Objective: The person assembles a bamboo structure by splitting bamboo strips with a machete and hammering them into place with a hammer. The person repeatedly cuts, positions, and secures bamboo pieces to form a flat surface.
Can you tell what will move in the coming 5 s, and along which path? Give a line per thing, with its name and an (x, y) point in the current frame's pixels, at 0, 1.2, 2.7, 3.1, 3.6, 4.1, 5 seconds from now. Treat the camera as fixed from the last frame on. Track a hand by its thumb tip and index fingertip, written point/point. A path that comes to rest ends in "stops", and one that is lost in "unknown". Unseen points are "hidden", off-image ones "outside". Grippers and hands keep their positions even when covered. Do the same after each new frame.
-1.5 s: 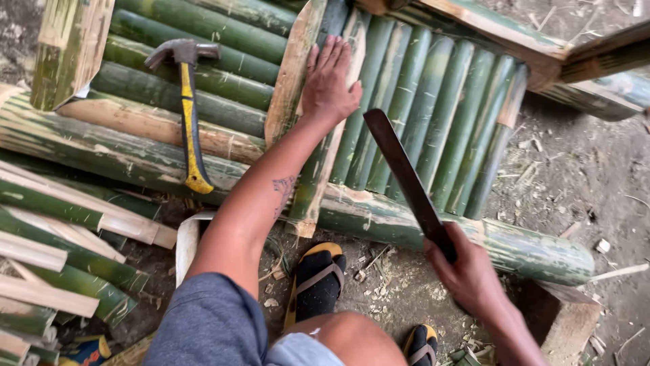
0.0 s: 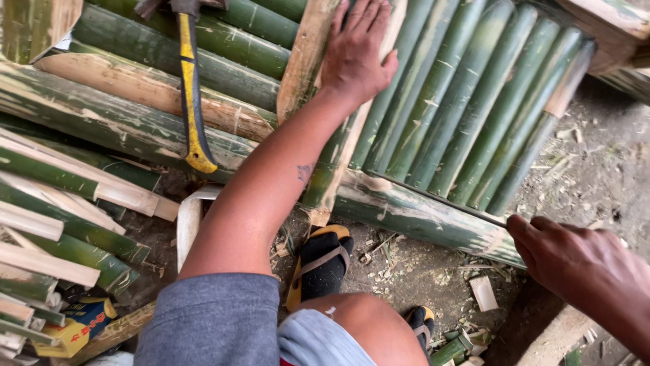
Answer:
black-handled machete: (462, 208) outside outside outside outside outside outside
split green bamboo strip with scraped skin: (347, 127) (486, 341) (506, 346) outside outside (510, 364) (499, 328)
left hand: (387, 54)/(379, 5) (493, 353)/(491, 336) (496, 358)/(491, 338) outside outside (478, 349)/(484, 339) (481, 337)/(489, 315)
right hand: (522, 245)/(518, 232) outside outside outside outside outside outside

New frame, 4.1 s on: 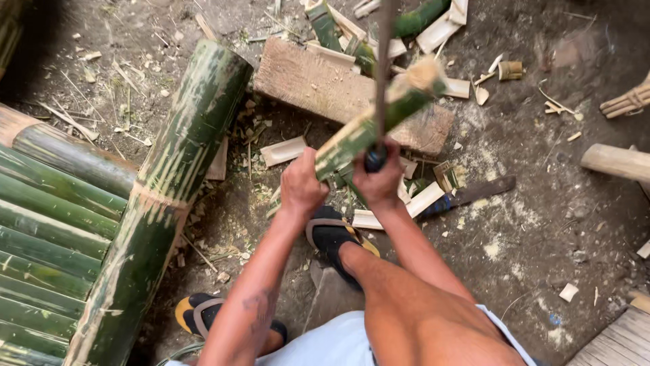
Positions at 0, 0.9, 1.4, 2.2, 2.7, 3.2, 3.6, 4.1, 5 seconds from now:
black-handled machete: (382, 81) (359, 94) (377, 77) (357, 74) (360, 70) (367, 69) (349, 67) (354, 84) (382, 72)
split green bamboo strip with scraped skin: (345, 144) (315, 142) (276, 138) (298, 90) (302, 81) (301, 85) (293, 87) (295, 82) (299, 81)
left hand: (315, 179)/(312, 167) (317, 165)/(303, 147) (254, 164)/(250, 168) (272, 91)/(244, 98) (275, 86)/(244, 89) (274, 85)/(244, 87) (271, 84)/(246, 86) stops
right hand: (359, 153)/(370, 147) (357, 160)/(367, 152) (375, 154)/(385, 143) (376, 151)/(388, 133) (376, 144)/(387, 128) (375, 146)/(386, 132) (374, 149)/(379, 125) (375, 150)/(377, 133) (378, 146)/(391, 135)

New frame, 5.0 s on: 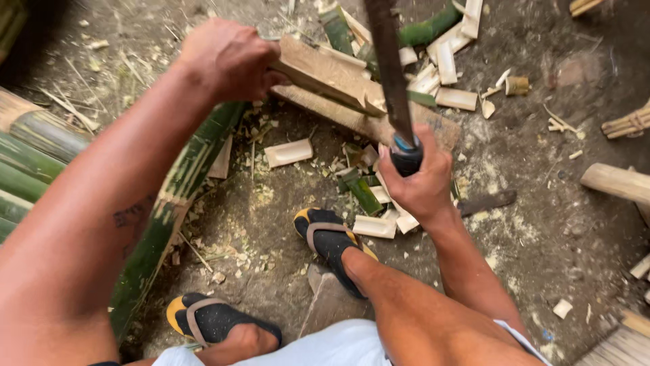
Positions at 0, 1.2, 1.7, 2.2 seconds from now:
black-handled machete: (392, 76) (369, 109) (391, 87) (386, 90)
left hand: (274, 75)/(248, 77) (275, 81)/(249, 80) (268, 90)/(249, 86) (269, 87)/(251, 84)
right hand: (383, 153)/(396, 143) (378, 150)/(387, 138) (382, 154)/(392, 147) (380, 159)/(389, 155)

